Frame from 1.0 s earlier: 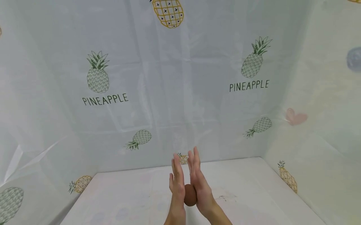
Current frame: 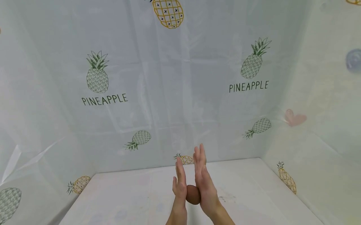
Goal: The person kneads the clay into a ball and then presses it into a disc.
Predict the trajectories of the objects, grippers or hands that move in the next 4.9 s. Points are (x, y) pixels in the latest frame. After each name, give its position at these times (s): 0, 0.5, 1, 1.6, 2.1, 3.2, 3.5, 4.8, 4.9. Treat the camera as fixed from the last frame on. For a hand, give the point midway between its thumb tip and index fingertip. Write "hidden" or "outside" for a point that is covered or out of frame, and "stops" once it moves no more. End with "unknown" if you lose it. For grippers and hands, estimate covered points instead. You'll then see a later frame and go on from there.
brown clay ball: (193, 194) (177, 196) (184, 195) (195, 194) (179, 197) (196, 196) (199, 196) (180, 197) (185, 197)
left hand: (181, 173) (163, 167) (171, 169) (185, 180) (164, 168) (187, 176) (190, 178) (165, 167) (171, 169)
right hand: (204, 157) (186, 165) (198, 160) (205, 155) (184, 165) (205, 155) (208, 152) (193, 162) (200, 160)

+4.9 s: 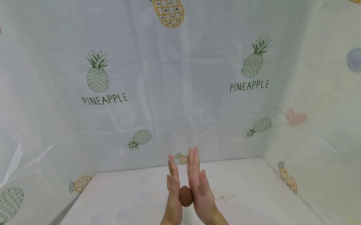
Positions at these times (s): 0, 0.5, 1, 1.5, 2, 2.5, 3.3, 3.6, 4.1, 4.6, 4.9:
brown clay ball: (186, 196) (196, 195) (174, 199) (177, 196) (199, 194) (189, 195) (177, 195) (191, 196) (183, 196) (181, 194) (192, 194)
left hand: (172, 169) (184, 175) (158, 166) (162, 165) (188, 174) (178, 171) (161, 166) (179, 172) (170, 170) (167, 167) (181, 172)
right hand: (200, 160) (208, 155) (181, 169) (188, 166) (209, 155) (194, 159) (184, 168) (199, 161) (188, 163) (188, 165) (200, 158)

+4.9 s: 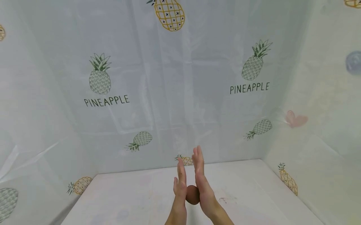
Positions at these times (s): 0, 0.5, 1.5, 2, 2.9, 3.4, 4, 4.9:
brown clay ball: (192, 195) (184, 198) (198, 197) (177, 198) (194, 194) (176, 197) (196, 194) (191, 194)
left hand: (182, 174) (172, 171) (187, 179) (163, 167) (184, 176) (160, 166) (183, 175) (178, 172)
right hand: (201, 160) (187, 167) (206, 158) (185, 167) (202, 157) (184, 167) (205, 157) (200, 160)

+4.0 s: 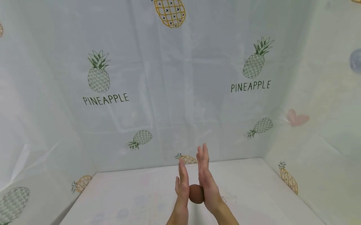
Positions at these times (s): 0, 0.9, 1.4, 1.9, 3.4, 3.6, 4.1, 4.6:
brown clay ball: (196, 194) (191, 194) (191, 195) (178, 196) (186, 194) (187, 193) (186, 190) (159, 186)
left hand: (184, 174) (178, 171) (179, 173) (162, 166) (175, 167) (176, 167) (179, 165) (166, 168)
right hand: (206, 156) (200, 159) (196, 161) (186, 166) (197, 162) (199, 161) (197, 160) (202, 167)

